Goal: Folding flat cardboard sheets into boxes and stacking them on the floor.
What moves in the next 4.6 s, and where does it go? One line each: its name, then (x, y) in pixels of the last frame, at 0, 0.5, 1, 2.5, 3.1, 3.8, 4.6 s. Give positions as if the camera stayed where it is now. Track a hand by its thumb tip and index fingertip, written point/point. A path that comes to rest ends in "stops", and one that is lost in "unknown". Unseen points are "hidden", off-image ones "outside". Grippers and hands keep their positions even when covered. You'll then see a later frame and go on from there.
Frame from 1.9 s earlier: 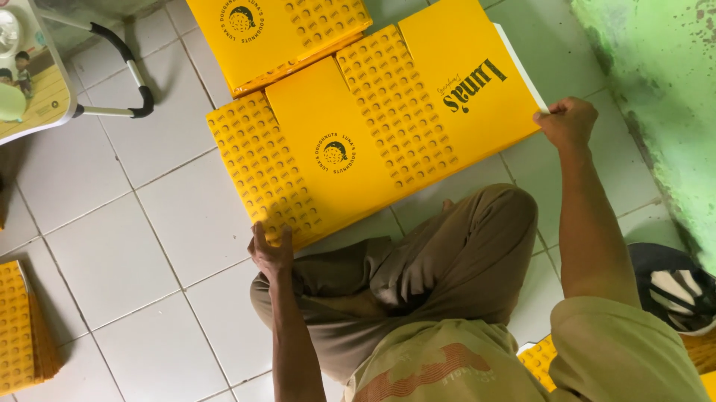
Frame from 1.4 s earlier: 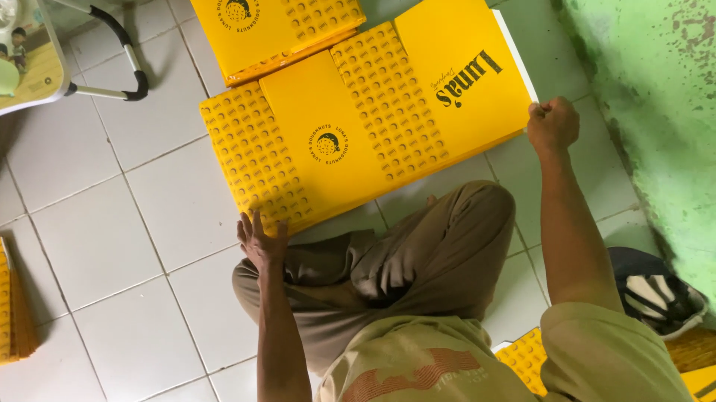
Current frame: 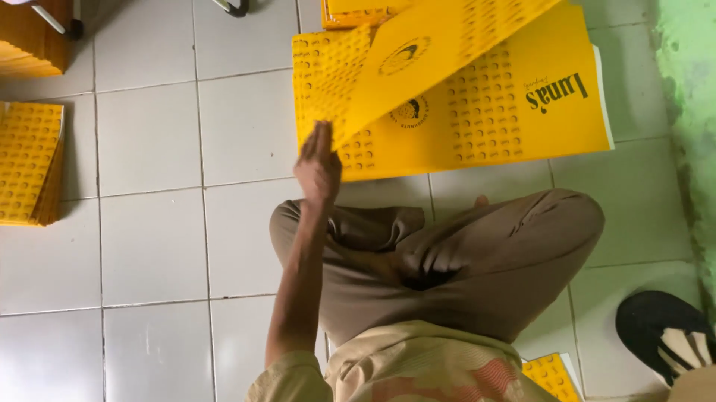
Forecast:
yellow Luna's cardboard box sheet with white inside: (431, 45) (452, 90) (468, 126) (454, 103) (454, 110) (453, 107) (452, 102)
left hand: (332, 150)/(331, 120) (486, 158)/(478, 123) (309, 183)/(307, 166) (357, 163)/(357, 165) (359, 167)/(356, 165) (355, 166)/(353, 165) (352, 159)/(346, 162)

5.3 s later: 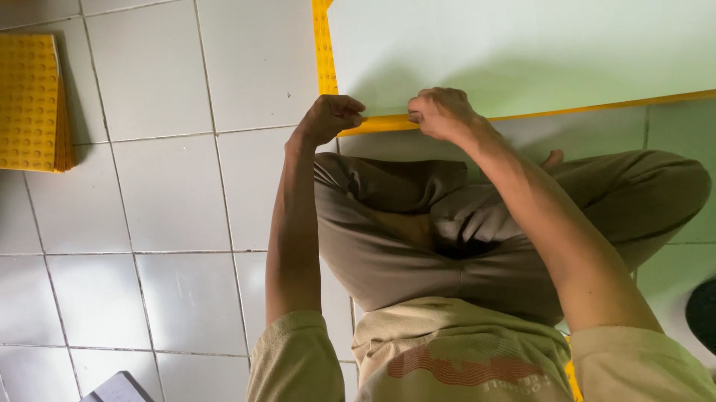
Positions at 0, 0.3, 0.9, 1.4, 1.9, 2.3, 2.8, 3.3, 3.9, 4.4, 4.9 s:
yellow Luna's cardboard box sheet with white inside: (524, 39) (515, 42) (519, 39) (521, 39) (521, 46) (526, 52) (518, 66) (507, 59) (507, 56) (513, 56) (528, 41)
left hand: (359, 121)/(362, 111) (357, 117)/(359, 111) (421, 150)/(404, 113) (418, 158)/(399, 113) (406, 126)/(407, 115) (396, 125)/(393, 123) (364, 127)/(364, 122) (361, 131)/(353, 118) (362, 136)/(351, 117) (377, 133)/(389, 110) (415, 132)/(395, 108)
right hand: (418, 113)/(421, 120) (421, 109)/(430, 118) (422, 108)/(426, 115) (436, 116)/(439, 116) (446, 114)/(445, 117) (447, 126)/(438, 120) (396, 165)/(395, 128) (367, 172)/(369, 126) (438, 161)/(436, 112) (395, 158)/(413, 104) (512, 142)/(522, 81)

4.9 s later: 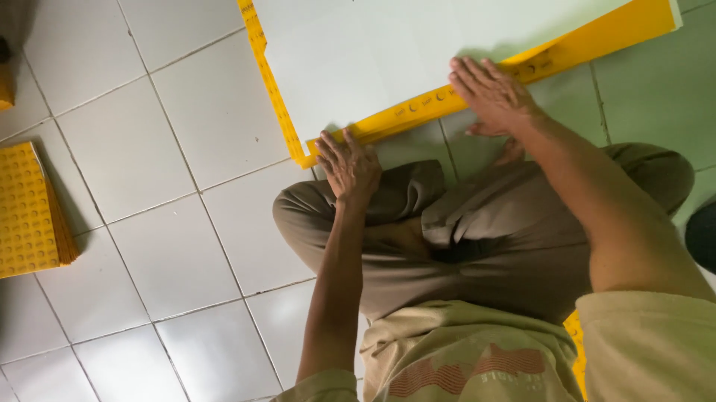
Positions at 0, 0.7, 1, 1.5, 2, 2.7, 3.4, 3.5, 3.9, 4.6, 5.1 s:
yellow Luna's cardboard box sheet with white inside: (442, 33) outside outside outside outside outside outside outside (460, 2) stops
left hand: (366, 148)/(341, 129) (392, 96)/(334, 121) (393, 99)/(336, 123) (412, 84)/(349, 109) (417, 91)/(355, 114) (418, 86)/(362, 108) (422, 88)/(360, 110) (423, 87)/(359, 110) (421, 89)/(359, 111) (416, 93)/(356, 112) (417, 94)/(357, 113)
right hand: (462, 129)/(451, 70) (454, 133)/(431, 81) (568, 79)/(552, 23) (469, 117)/(464, 49) (546, 93)/(525, 41) (522, 97)/(521, 34) outside outside (522, 57)/(575, 11) (506, 112)/(508, 51) (644, 4)/outside

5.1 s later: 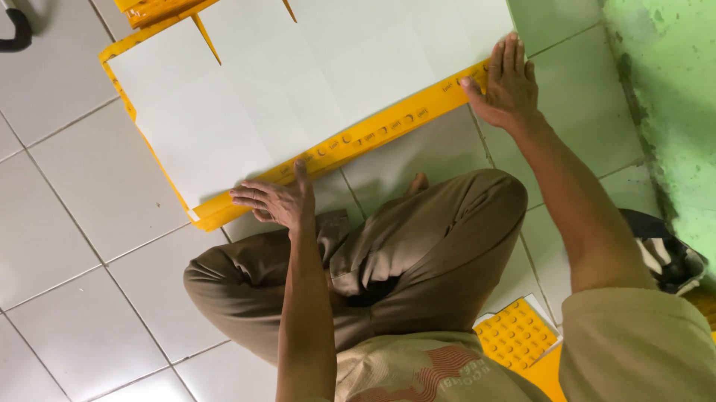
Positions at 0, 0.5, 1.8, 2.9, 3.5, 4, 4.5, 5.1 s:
yellow Luna's cardboard box sheet with white inside: (319, 78) (320, 72) (310, 77) (328, 70) (336, 79) (342, 70) (330, 62) (338, 45)
left hand: (300, 159)/(245, 182) (296, 170)/(261, 164) (228, 214)/(185, 202) (248, 194)/(200, 202) (217, 222)/(196, 208) (321, 182)/(316, 153) (373, 152)/(353, 127) (407, 125)/(398, 95)
right hand: (470, 79)/(506, 45) (329, 180)/(302, 147) (389, 157)/(387, 91) (422, 146)/(423, 84) (482, 79)/(515, 45) (495, 69)/(542, 38) (481, 47)/(538, 36) (462, 28)/(482, 25)

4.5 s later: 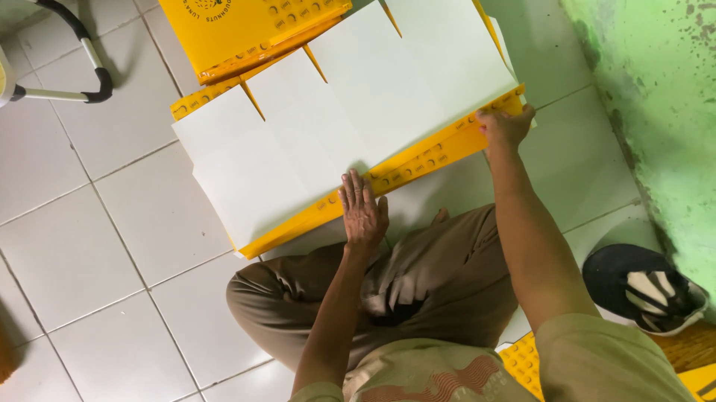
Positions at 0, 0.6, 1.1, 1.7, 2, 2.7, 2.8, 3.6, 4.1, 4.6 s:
yellow Luna's cardboard box sheet with white inside: (349, 121) (356, 107) (364, 100) (322, 116) (321, 117) (319, 100) (320, 101) (316, 99) (325, 99) (320, 107)
left hand: (384, 199)/(367, 176) (416, 176)/(408, 150) (440, 161)/(437, 133) (387, 160)/(388, 157) (379, 162)/(382, 146) (399, 151)/(394, 135) (401, 148)/(393, 132) (390, 152)/(388, 139) (373, 167)/(367, 148) (315, 177)/(316, 183)
right hand: (480, 112)/(529, 105) (463, 97)/(480, 95) (469, 134)/(484, 119) (439, 150)/(435, 116) (420, 163)/(420, 121) (409, 105)/(423, 68) (408, 79)/(424, 47) (429, 169)/(444, 120) (386, 200)/(383, 151) (381, 202)/(375, 152)

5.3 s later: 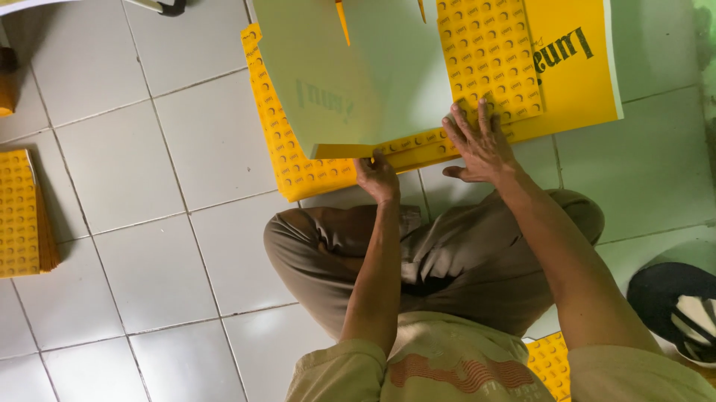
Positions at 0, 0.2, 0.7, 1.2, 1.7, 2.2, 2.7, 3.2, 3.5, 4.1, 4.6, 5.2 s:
yellow Luna's cardboard box sheet with white inside: (408, 61) (438, 59) (447, 61) (444, 59) (442, 57) (446, 52) (446, 69) (446, 72) (446, 75) (450, 70) (446, 58) (450, 61)
left hand: (374, 152)/(372, 153) (379, 157)/(376, 140) (405, 156)/(397, 132) (407, 155)/(401, 126) (397, 84)/(368, 64) (386, 33)/(352, 14) (385, 136)/(382, 108) (388, 145)/(386, 114) (391, 153)/(388, 118) (389, 157)/(387, 119) (395, 154)/(382, 102) (390, 41)/(356, 18)
right hand: (445, 174)/(446, 121) (446, 174)/(446, 122) (457, 167)/(467, 112) (432, 168)/(446, 120) (440, 174)/(440, 121) (438, 175)/(441, 117) (446, 179)/(440, 123) (444, 179)/(440, 123) (422, 185)/(424, 126) (419, 169)/(448, 129) (395, 120)/(416, 77) (391, 140)/(408, 94)

